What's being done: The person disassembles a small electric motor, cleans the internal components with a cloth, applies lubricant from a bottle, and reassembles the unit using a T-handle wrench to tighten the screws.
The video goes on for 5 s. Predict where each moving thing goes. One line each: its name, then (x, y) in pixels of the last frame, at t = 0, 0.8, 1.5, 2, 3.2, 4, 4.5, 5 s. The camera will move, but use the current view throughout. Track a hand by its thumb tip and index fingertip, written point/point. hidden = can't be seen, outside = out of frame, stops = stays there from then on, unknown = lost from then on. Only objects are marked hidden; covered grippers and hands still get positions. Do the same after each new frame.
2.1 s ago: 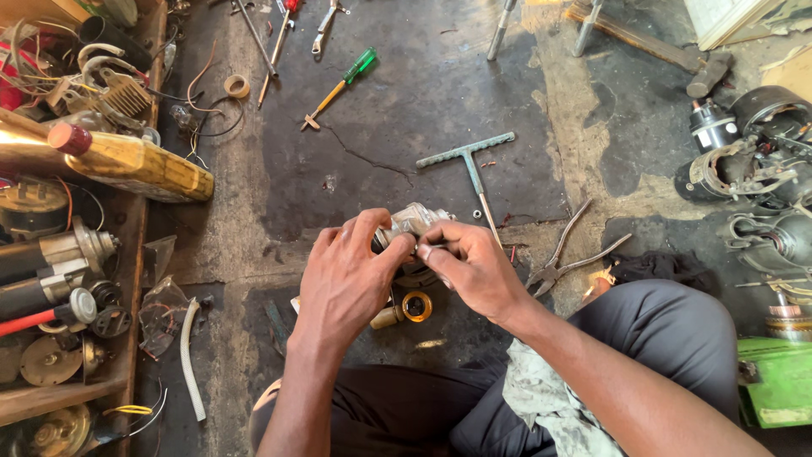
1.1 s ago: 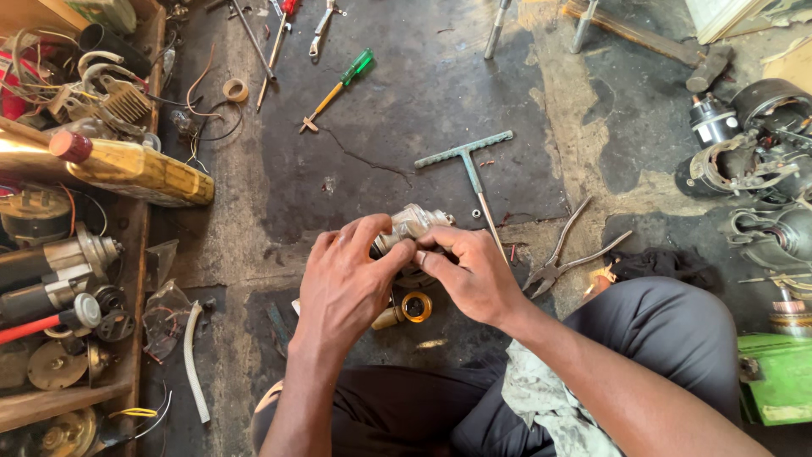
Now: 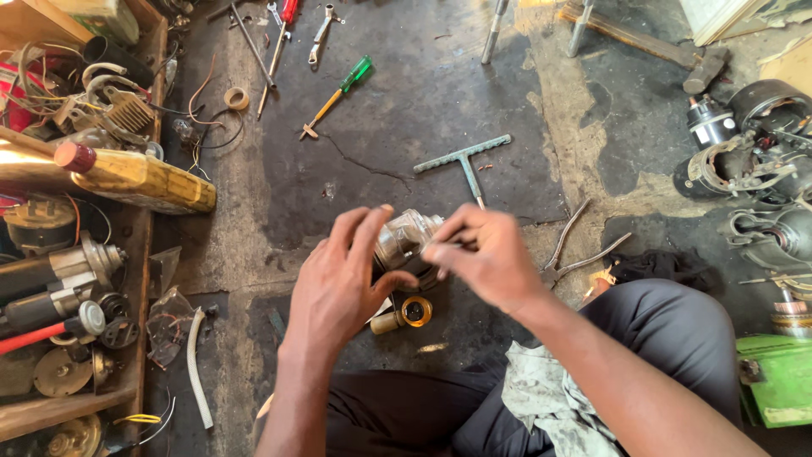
small electric starter motor: (397, 245) (391, 271) (392, 269) (390, 269) (390, 261) (395, 252) stops
long silver T-handle wrench: hidden hidden hidden hidden (614, 191) (511, 185) stops
left hand: (408, 278)/(383, 215) (403, 300)/(361, 242) (407, 302)/(361, 234) (406, 302)/(367, 233) (406, 303)/(367, 221) (408, 304)/(421, 250) (406, 304)/(422, 249) (389, 290)/(422, 246)
right hand: (431, 249)/(433, 242) (417, 242)/(415, 228) (422, 250)/(404, 228) (428, 255)/(412, 228) (671, 161)/(670, 165) (546, 153)/(542, 158) (543, 159)/(540, 164) (540, 167)/(541, 161)

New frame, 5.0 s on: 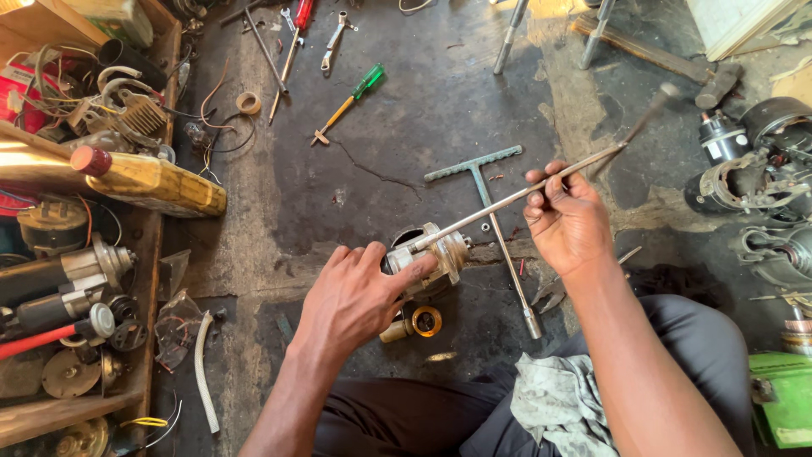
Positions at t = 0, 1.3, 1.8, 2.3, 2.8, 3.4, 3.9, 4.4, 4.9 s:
long silver T-handle wrench: (524, 193) (524, 200) (526, 201) (528, 201) (530, 193) (528, 191) (531, 211) stops
right hand: (552, 178)/(553, 172) (532, 188)/(534, 191) (524, 197)/(528, 194) (523, 195)/(526, 192) (533, 184)/(537, 161) (580, 171)/(644, 133) (660, 177)/(648, 154) (643, 185)/(629, 159) (643, 200)/(621, 184)

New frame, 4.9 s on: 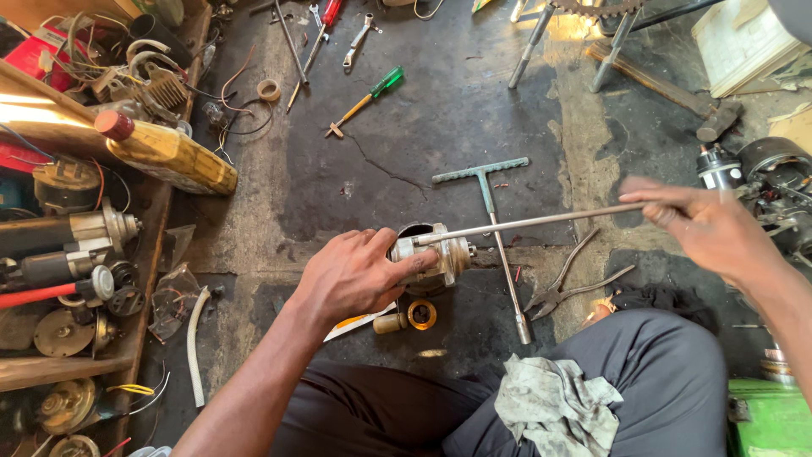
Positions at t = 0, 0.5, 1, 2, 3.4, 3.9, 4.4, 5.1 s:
long silver T-handle wrench: (535, 221) (538, 217) (541, 220) (539, 208) (570, 225) (539, 231) (538, 234) (547, 237)
left hand: (396, 279)/(435, 252) (397, 282)/(435, 253) (401, 285)/(436, 251) (405, 284)/(441, 247) (410, 282)/(393, 224) (409, 281)/(381, 234) stops
right hand: (646, 217)/(627, 201) (658, 206)/(641, 187) (652, 216)/(632, 184) (663, 198)/(634, 171) (681, 191)/(670, 194) (647, 205)/(641, 206) (642, 208)/(640, 188) (649, 233)/(640, 188)

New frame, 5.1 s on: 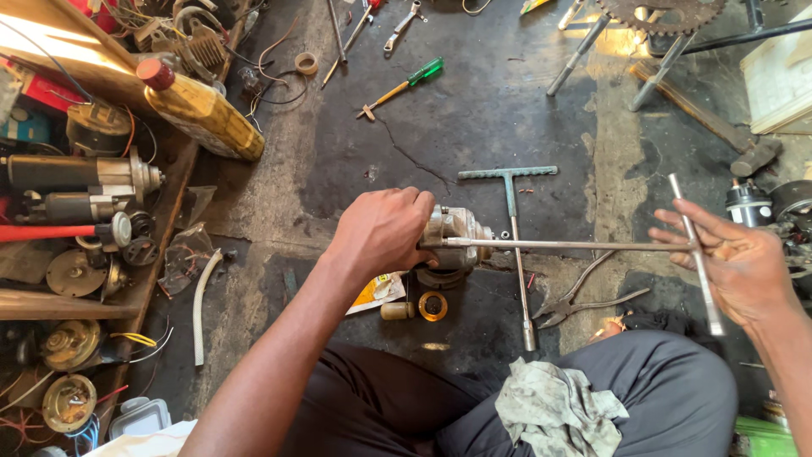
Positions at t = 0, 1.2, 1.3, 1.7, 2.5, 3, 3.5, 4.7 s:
long silver T-handle wrench: (571, 245) (569, 248) (569, 250) (571, 248) (573, 255) (568, 253) (559, 271) (570, 274)
left hand: (433, 263)/(414, 217) (433, 267)/(417, 220) (434, 268)/(418, 220) (434, 268)/(417, 220) (432, 266)/(416, 218) (426, 254)/(415, 220) (420, 243)/(418, 215) (424, 256)/(417, 214)
right hand: (677, 253)/(674, 207) (684, 241)/(669, 218) (683, 238)/(681, 208) (675, 254)/(660, 239) (681, 262)/(663, 247) (674, 250)/(662, 268) (643, 289)/(626, 287) (660, 294)/(661, 282)

